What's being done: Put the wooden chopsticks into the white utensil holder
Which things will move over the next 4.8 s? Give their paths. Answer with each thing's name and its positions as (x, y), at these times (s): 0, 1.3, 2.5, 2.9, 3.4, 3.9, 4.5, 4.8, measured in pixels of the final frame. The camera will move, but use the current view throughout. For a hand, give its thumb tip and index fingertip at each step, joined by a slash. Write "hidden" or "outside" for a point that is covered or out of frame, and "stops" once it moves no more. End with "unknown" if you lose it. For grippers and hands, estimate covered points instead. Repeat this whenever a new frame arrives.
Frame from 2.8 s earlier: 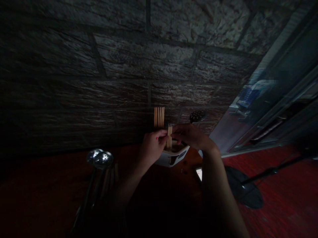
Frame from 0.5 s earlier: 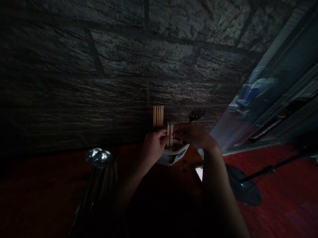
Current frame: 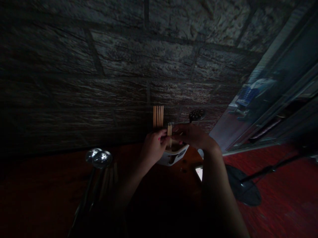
left hand: (169, 138)/(172, 132) (170, 137)/(172, 132) (165, 136)/(168, 133) (164, 135)/(167, 132) (164, 134)/(168, 133) (168, 128)/(169, 126) (78, 172)/(86, 171) (76, 177)/(83, 182)
right hand: (172, 138)/(171, 137) (171, 139)/(172, 135) (168, 137)/(172, 141) (169, 140)/(167, 137) (171, 138)/(172, 135) (166, 141)/(165, 145) (123, 179)/(129, 183) (111, 199)/(116, 193)

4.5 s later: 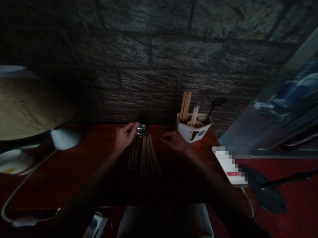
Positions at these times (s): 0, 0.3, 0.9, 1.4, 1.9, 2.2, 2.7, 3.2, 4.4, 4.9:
wrapped wooden chopstick pair: (155, 155) (155, 155) (155, 146) (150, 146) (147, 147) (151, 148) (154, 136) (128, 126) (129, 131) (130, 134)
wrapped wooden chopstick pair: hidden hidden hidden hidden hidden hidden hidden (150, 155) (158, 148) (159, 146)
left hand: (137, 126)/(138, 128) (134, 130)/(135, 136) (144, 136)/(145, 132) (149, 139)/(150, 137) (145, 135)/(145, 133) (146, 135)/(145, 129) (151, 143)/(152, 141) (130, 126)/(131, 127) (131, 129)/(129, 131) (132, 133)/(129, 134)
right hand: (159, 138)/(161, 143) (150, 150)/(151, 149) (154, 147)/(153, 145) (149, 152)/(148, 150) (152, 148)/(149, 140) (151, 148)/(148, 145) (154, 140)/(154, 139) (150, 156)/(149, 152) (156, 146)/(154, 149) (158, 144)/(155, 148)

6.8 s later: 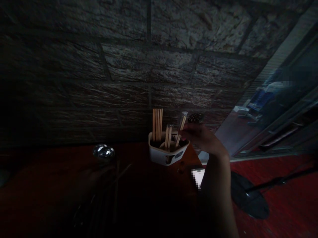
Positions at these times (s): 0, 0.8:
wrapped wooden chopstick pair: (112, 183) (104, 192)
wrapped wooden chopstick pair: (181, 130) (174, 138)
left hand: (115, 175)/(114, 165) (168, 138)/(170, 135)
right hand: (179, 132)/(179, 134) (174, 140)/(168, 138)

